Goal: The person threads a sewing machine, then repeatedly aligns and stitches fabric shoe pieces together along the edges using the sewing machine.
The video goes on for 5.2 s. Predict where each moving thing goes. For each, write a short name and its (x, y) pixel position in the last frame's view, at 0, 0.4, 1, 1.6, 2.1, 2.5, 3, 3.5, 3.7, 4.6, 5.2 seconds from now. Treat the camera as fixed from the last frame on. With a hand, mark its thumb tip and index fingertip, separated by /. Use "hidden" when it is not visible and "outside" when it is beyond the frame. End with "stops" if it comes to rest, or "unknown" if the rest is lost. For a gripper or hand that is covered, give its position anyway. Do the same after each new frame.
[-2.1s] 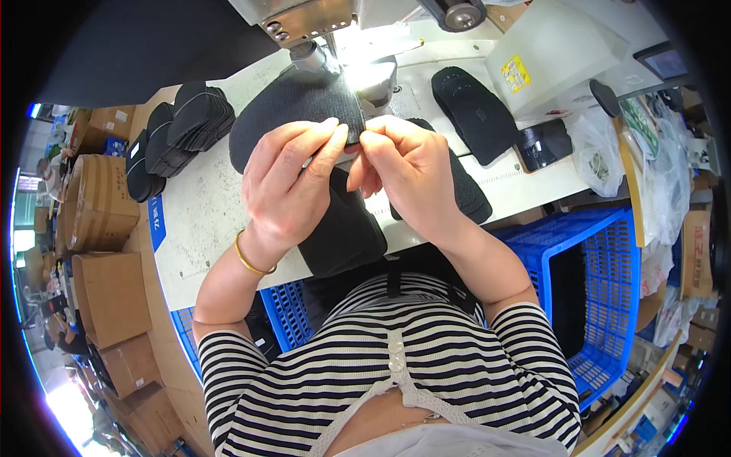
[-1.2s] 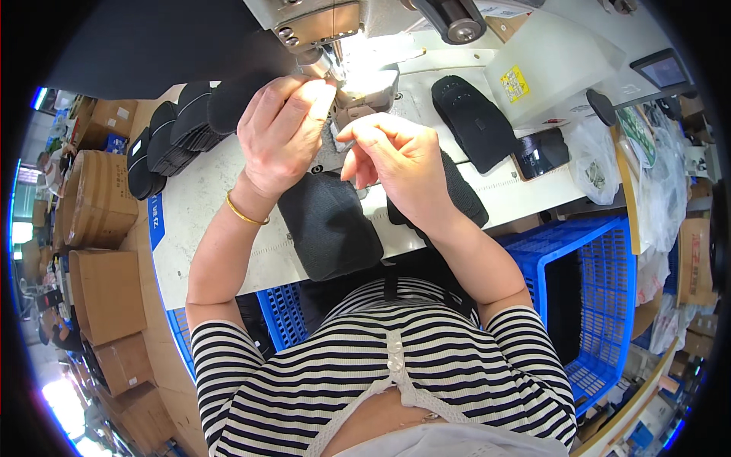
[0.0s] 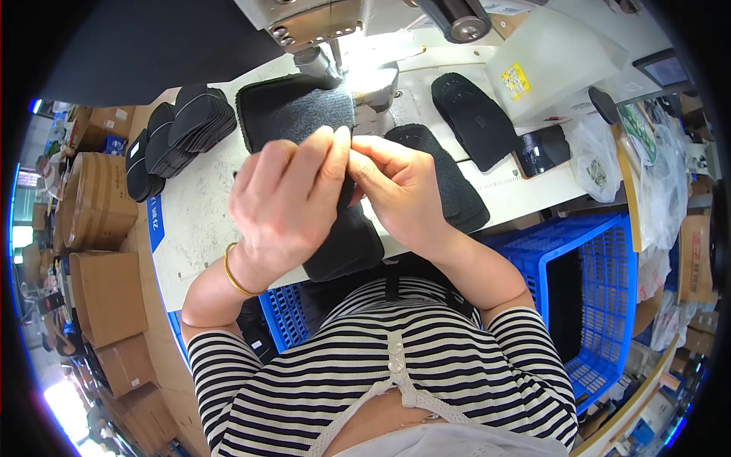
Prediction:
black layered fabric shoe tongue: (299, 123) (299, 102) (310, 103) hidden hidden hidden hidden hidden hidden hidden hidden
black fabric tongue lining piece: (343, 243) (343, 243) (343, 243) (343, 243) (324, 208) (310, 169) (308, 158) (305, 109) (306, 106) (304, 96) (293, 84)
black mesh shoe tongue piece: (445, 178) (445, 178) (445, 178) (404, 174) (406, 181) (346, 129) (336, 131) hidden hidden hidden hidden
left hand: (325, 173)/(341, 133) (331, 153)/(344, 111) (340, 150)/(349, 109) (254, 71)/(243, 72) (322, 194)/(293, 160) (304, 156)/(291, 131) (293, 146)/(279, 125) (298, 68)/(290, 56) (295, 62)/(288, 55) (314, 148)/(330, 117) (314, 118)/(327, 88)
right hand: (346, 153)/(330, 147) (357, 138)/(340, 139) (362, 133)/(345, 132) (409, 195)/(436, 148) (435, 174)/(439, 162) (384, 185)/(381, 177) (391, 198)/(390, 183) (370, 121)/(361, 121) (367, 121)/(358, 122) (350, 157)/(326, 127) (333, 145)/(326, 99)

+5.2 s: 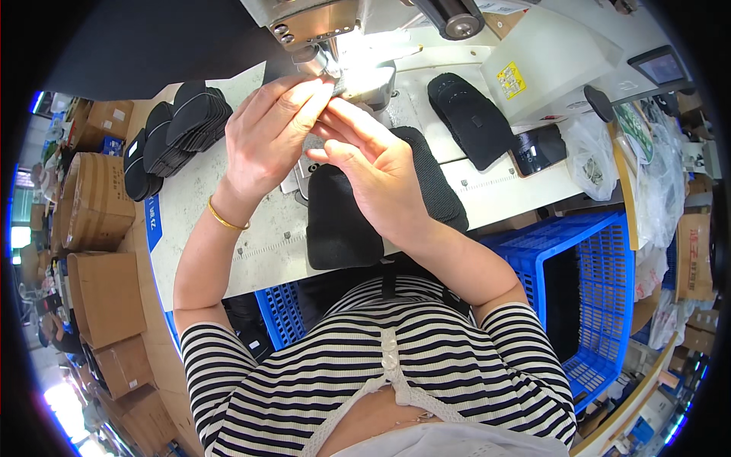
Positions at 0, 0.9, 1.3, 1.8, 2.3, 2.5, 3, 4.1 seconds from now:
black fabric tongue lining piece: (290, 82) (293, 115) (296, 131) (285, 116) (256, 98) (244, 97) (278, 100) (297, 119)
left hand: (310, 117)/(323, 87) (322, 153)/(339, 117) (320, 190)/(334, 164) (324, 157)/(336, 132) (320, 121)/(325, 99) (314, 114)/(324, 84) (323, 121)/(328, 83) (322, 164)/(336, 126)
right hand: (329, 143)/(322, 98) (348, 149)/(331, 129) (355, 169)/(346, 179) (357, 141)/(347, 160) (347, 106)/(334, 124) (350, 119)/(335, 130) (342, 126)/(328, 134) (345, 140)/(333, 145)

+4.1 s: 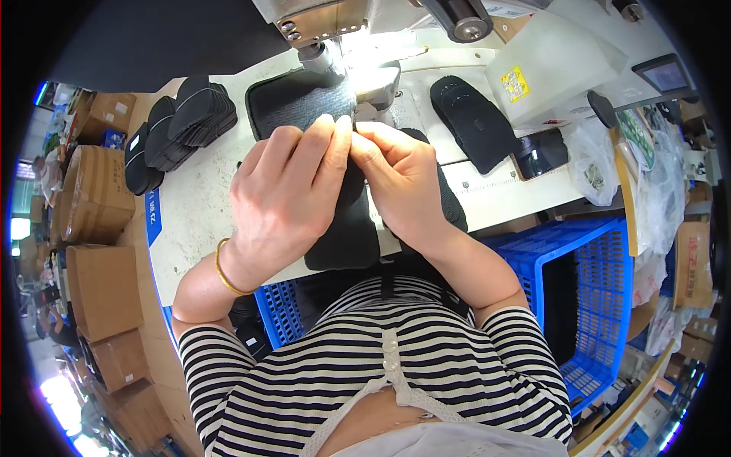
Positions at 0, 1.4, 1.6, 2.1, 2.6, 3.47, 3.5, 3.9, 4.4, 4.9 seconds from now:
black fabric tongue lining piece: (302, 117) (319, 117) hidden hidden hidden hidden hidden hidden hidden hidden
black fabric tongue lining piece: (345, 226) (345, 226) (345, 226) (342, 228) (309, 196) (283, 163) (285, 157) (290, 104) (305, 99) (327, 82)
black mesh shoe tongue piece: (441, 190) (441, 190) (395, 177) (413, 199) (413, 249) (337, 166) (337, 166) hidden hidden hidden
left hand: (325, 162)/(340, 125) (274, 75)/(296, 66) (261, 28)/(272, 21) (320, 204)/(297, 183) (305, 157)/(298, 135) (284, 127)/(276, 108) (287, 122)/(277, 103) (294, 55)/(286, 47) (281, 57)/(279, 54) (321, 137)/(327, 110)
right hand: (349, 139)/(336, 143) (407, 192)/(442, 148) (397, 193)/(421, 148) (412, 184)/(421, 158) (377, 178)/(359, 171) (379, 182)/(376, 171) (380, 175)/(377, 165) (369, 118)/(353, 126) (360, 118)/(349, 133) (355, 148)/(326, 119)

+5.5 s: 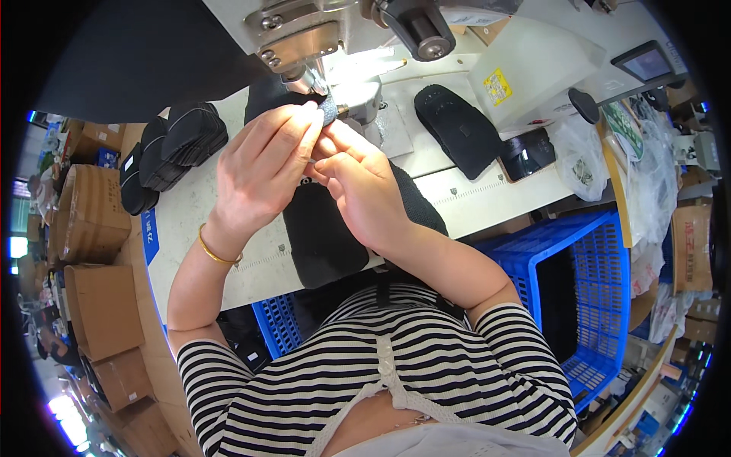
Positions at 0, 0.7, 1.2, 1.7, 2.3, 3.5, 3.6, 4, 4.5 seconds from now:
black fabric tongue lining piece: (286, 103) (274, 100) (288, 127) (289, 150) (278, 132) (263, 111) (290, 129) (282, 129) (287, 138)
left hand: (300, 151)/(312, 119) (314, 135)/(313, 117) (297, 165)/(320, 127) (313, 202)/(326, 176) (315, 171)/(329, 142) (265, 116)/(280, 91) (265, 140)/(291, 109) (282, 136)/(315, 107) (303, 191)/(312, 154)
right hand: (319, 163)/(299, 117) (318, 161)/(304, 106) (331, 165)/(311, 131) (344, 182)/(330, 191) (349, 150)/(338, 165) (317, 140)/(306, 149) (310, 139)/(305, 153) (294, 143)/(291, 160) (323, 159)/(319, 173)

